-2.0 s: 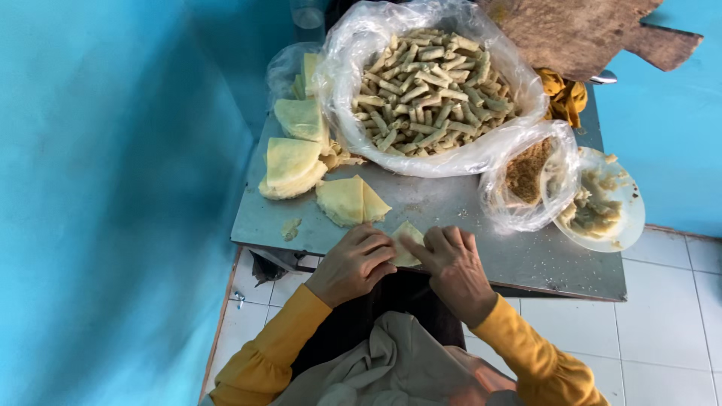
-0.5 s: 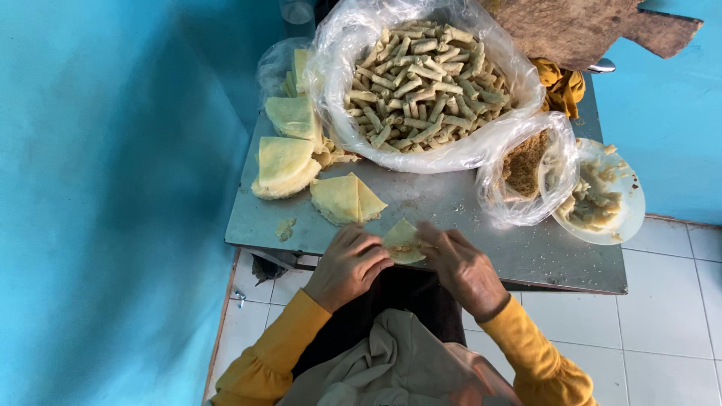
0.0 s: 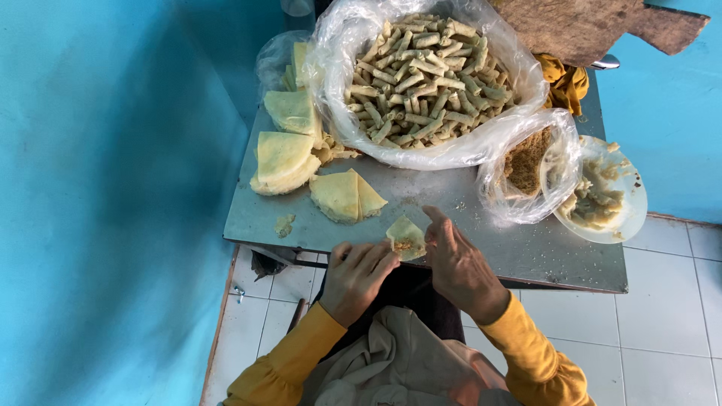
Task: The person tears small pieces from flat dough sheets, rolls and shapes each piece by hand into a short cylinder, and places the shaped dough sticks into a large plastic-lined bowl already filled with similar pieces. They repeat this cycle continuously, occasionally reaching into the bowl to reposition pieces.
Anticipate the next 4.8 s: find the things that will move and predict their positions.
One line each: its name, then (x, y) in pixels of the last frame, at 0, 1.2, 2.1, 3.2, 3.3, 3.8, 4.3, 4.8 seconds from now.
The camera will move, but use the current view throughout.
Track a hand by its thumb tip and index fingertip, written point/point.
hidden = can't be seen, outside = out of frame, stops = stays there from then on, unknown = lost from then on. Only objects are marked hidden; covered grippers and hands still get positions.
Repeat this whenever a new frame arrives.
thin yellow dough wrapper: (336, 193) (336, 193) (336, 193) (341, 192) (333, 191) (341, 193) (442, 163) (400, 223)
left hand: (394, 262)/(394, 255) (396, 252)/(402, 238) (397, 250)/(403, 232) (331, 207)/(319, 182) (331, 210)/(318, 184) (340, 217)/(314, 191) (341, 219)/(333, 199) (394, 240)/(393, 214)
right hand: (429, 248)/(429, 209) (420, 247)/(415, 209) (424, 235)/(422, 197) (372, 206)/(360, 159) (345, 212)/(347, 166) (362, 211)/(363, 181) (468, 184)/(476, 165) (416, 242)/(425, 218)

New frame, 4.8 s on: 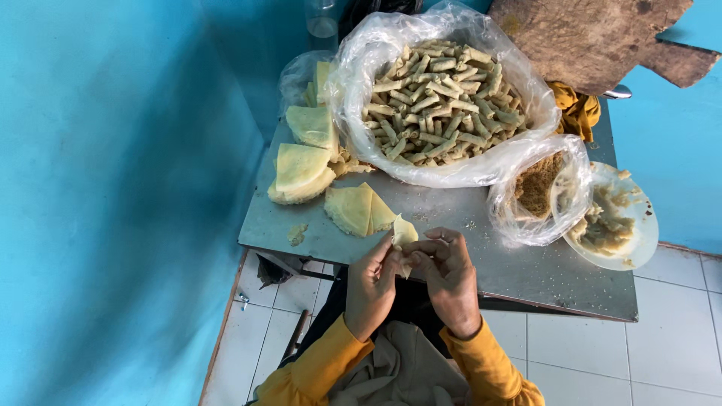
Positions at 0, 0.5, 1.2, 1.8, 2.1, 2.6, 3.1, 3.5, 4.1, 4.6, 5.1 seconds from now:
thin yellow dough wrapper: (404, 237) (406, 242) (398, 248) (419, 257) (456, 238) (424, 242) stops
thin yellow dough wrapper: hidden hidden hidden (382, 242) (343, 198) stops
left hand: (396, 253)/(397, 227) (403, 263)/(401, 235) (393, 265)/(390, 260) (370, 240)/(370, 233) (345, 214)/(328, 186) (408, 280)/(407, 254) (408, 285)/(408, 255) (400, 285)/(401, 255) (399, 276)/(405, 248) (402, 241)/(398, 237) (398, 247)/(396, 231)
right hand: (418, 256)/(429, 233) (419, 259)/(434, 237) (412, 264)/(428, 238) (431, 260)/(440, 232) (446, 246)/(468, 214) (586, 273)/(589, 232) (581, 276)/(581, 249) (572, 275)/(578, 249) (441, 238)/(430, 207) (538, 196)/(524, 187) (528, 183)/(538, 163)

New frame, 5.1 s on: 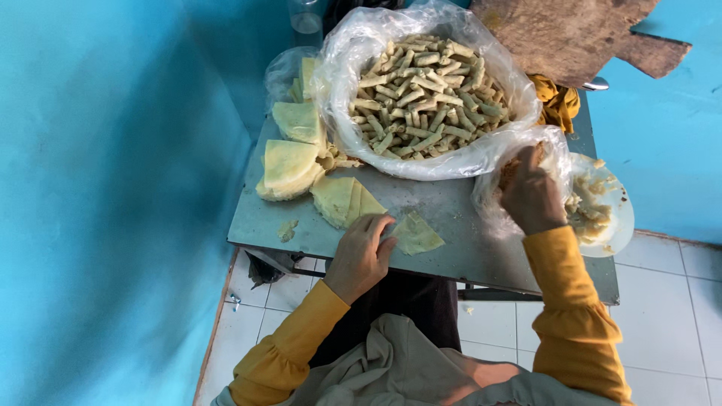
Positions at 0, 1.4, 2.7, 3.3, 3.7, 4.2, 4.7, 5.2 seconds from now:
thin yellow dough wrapper: (416, 235) (418, 230) (422, 227) (423, 221) (420, 206) (449, 116) hidden hidden
thin yellow dough wrapper: (334, 197) (334, 197) (334, 197) (334, 197) (334, 197) (334, 197) (365, 228) (444, 226)
left hand: (393, 240)/(390, 224) (405, 246)/(410, 237) (419, 221)/(414, 216) (413, 239)/(413, 223) (403, 206)/(403, 177) (347, 195)/(345, 192) (343, 197)/(344, 187) (376, 223)/(386, 212)
right hand: (519, 173)/(529, 152) (439, 237)/(456, 211) (429, 224)/(436, 179) (437, 228)/(435, 197) (443, 222)/(435, 181) (453, 150)/(451, 119) (386, 239)/(392, 209) (465, 228)/(488, 184)

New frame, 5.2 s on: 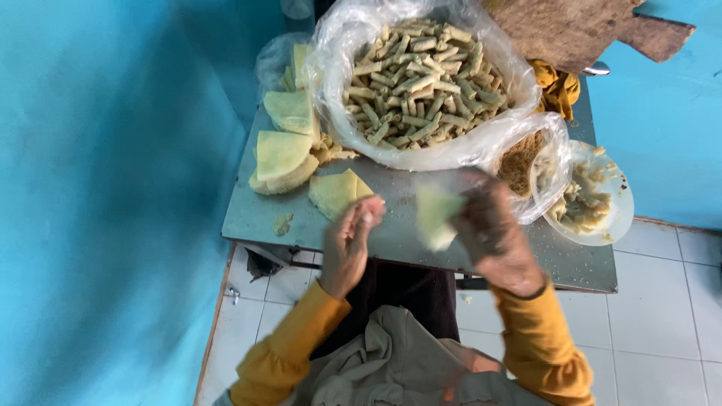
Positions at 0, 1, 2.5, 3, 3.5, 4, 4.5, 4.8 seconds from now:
thin yellow dough wrapper: (437, 217) (402, 248) (415, 254) (414, 232) (423, 237) stops
thin yellow dough wrapper: hidden hidden (394, 243) (347, 199) (343, 205) stops
left hand: (365, 213)/(376, 202) (393, 245)/(381, 224) (390, 243)/(390, 228) (394, 247)/(392, 232) (405, 270)/(402, 245) (405, 274)/(407, 255) (396, 273)/(397, 256) (401, 266)/(400, 251)
right hand: (458, 218)/(480, 171) (419, 246)/(431, 213) (423, 257)/(431, 221) (428, 250)/(423, 226) (570, 244)/(570, 216) (571, 241)/(568, 228) (568, 254)/(577, 220) (577, 247)/(573, 223)

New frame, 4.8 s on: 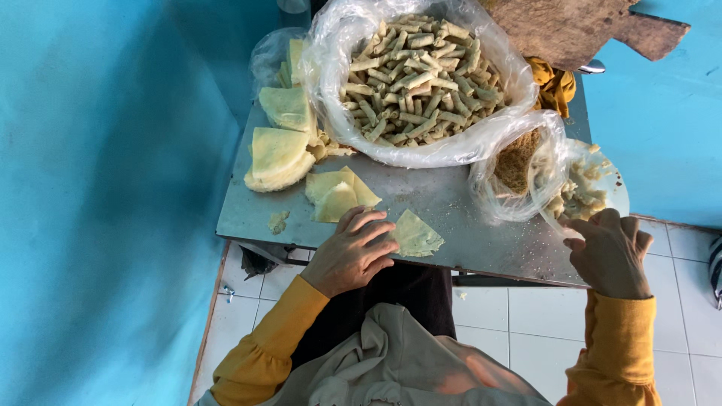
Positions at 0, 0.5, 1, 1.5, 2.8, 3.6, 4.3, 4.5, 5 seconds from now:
thin yellow dough wrapper: (415, 235) (415, 235) (415, 235) (410, 237) (432, 235) (404, 241) (424, 236) (420, 235) (414, 238)
left hand: (392, 266)/(392, 251) (391, 266)/(390, 251) (391, 265)/(391, 250) (393, 264)/(394, 248) (410, 240)/(401, 236) (396, 251)/(392, 237) (406, 256)/(410, 234) (403, 257)/(409, 241) (403, 260)/(405, 247)
right hand: (566, 247)/(562, 224) (553, 246)/(561, 230) (469, 240)/(453, 217) (434, 237)/(410, 211) (524, 163)/(530, 147) (411, 241)/(416, 220) (450, 238)/(445, 200) (446, 240)/(442, 198) (441, 237)/(448, 210)

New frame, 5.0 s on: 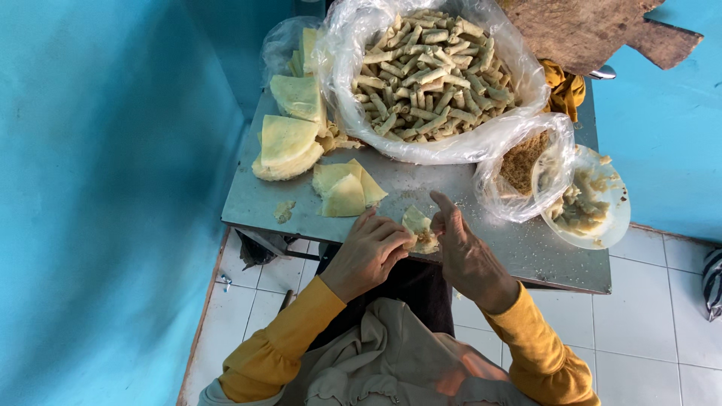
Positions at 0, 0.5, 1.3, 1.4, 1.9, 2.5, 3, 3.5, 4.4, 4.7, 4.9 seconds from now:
thin yellow dough wrapper: (419, 231) (419, 231) (419, 218) (419, 226) (418, 210) (420, 211) (420, 214) (412, 217) hidden hidden hidden
thin yellow dough wrapper: (343, 197) (343, 197) (343, 197) (343, 197) (343, 197) (343, 197) (343, 197) (343, 197) (369, 208) (398, 209) (407, 210)
left hand: (405, 253)/(409, 241) (408, 238)/(408, 232) (411, 230)/(413, 224) (413, 227)/(412, 224) (409, 232)/(412, 220) (403, 237)/(411, 218) (407, 226)/(408, 215) (411, 211)/(410, 181) (361, 193)/(357, 184) (388, 215)/(382, 196) (404, 225)/(395, 200)
right hand: (446, 232)/(456, 204) (429, 254)/(424, 207) (429, 230)/(432, 186) (427, 226)/(425, 176) (428, 222)/(438, 191) (428, 229)/(437, 196) (429, 212)/(430, 169) (428, 216)/(421, 183) (374, 205)/(394, 150) (422, 215)/(450, 170) (421, 226)/(444, 186)

